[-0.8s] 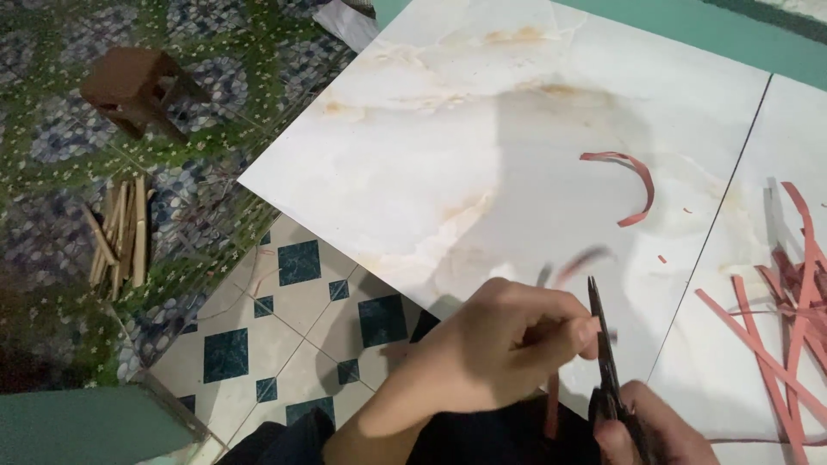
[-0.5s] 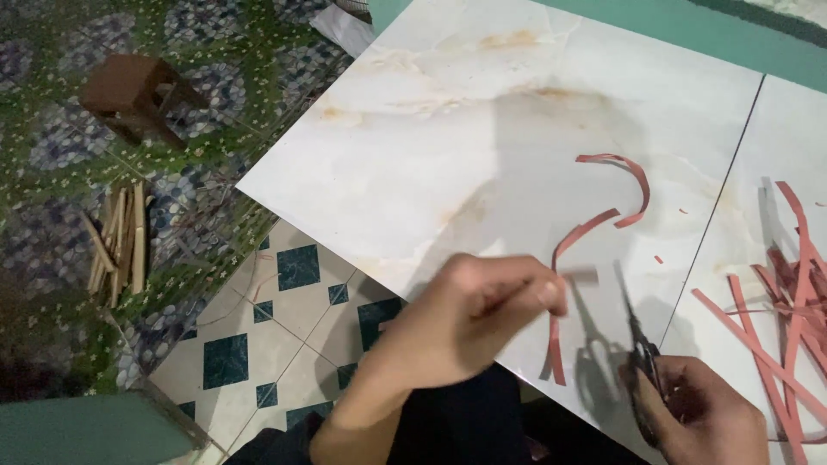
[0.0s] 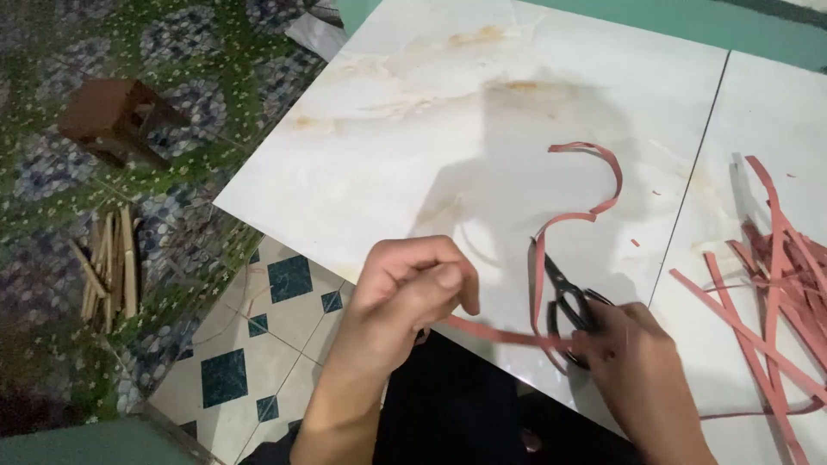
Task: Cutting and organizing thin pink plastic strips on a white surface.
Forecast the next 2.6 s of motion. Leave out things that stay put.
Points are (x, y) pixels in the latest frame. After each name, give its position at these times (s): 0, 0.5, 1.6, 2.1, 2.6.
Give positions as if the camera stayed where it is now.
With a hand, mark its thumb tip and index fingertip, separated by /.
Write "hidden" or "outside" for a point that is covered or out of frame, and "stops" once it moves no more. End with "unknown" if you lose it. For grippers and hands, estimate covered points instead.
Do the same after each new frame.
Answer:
long curved pink plastic strip: (539, 258) (539, 258) (539, 258) (532, 259) (520, 246)
left hand: (462, 265)/(475, 304) (547, 395)/(548, 419) (522, 248)/(521, 252) (539, 288)/(515, 304) (516, 289)/(509, 301)
right hand: (581, 338)/(583, 308) (482, 448)/(481, 423) unknown

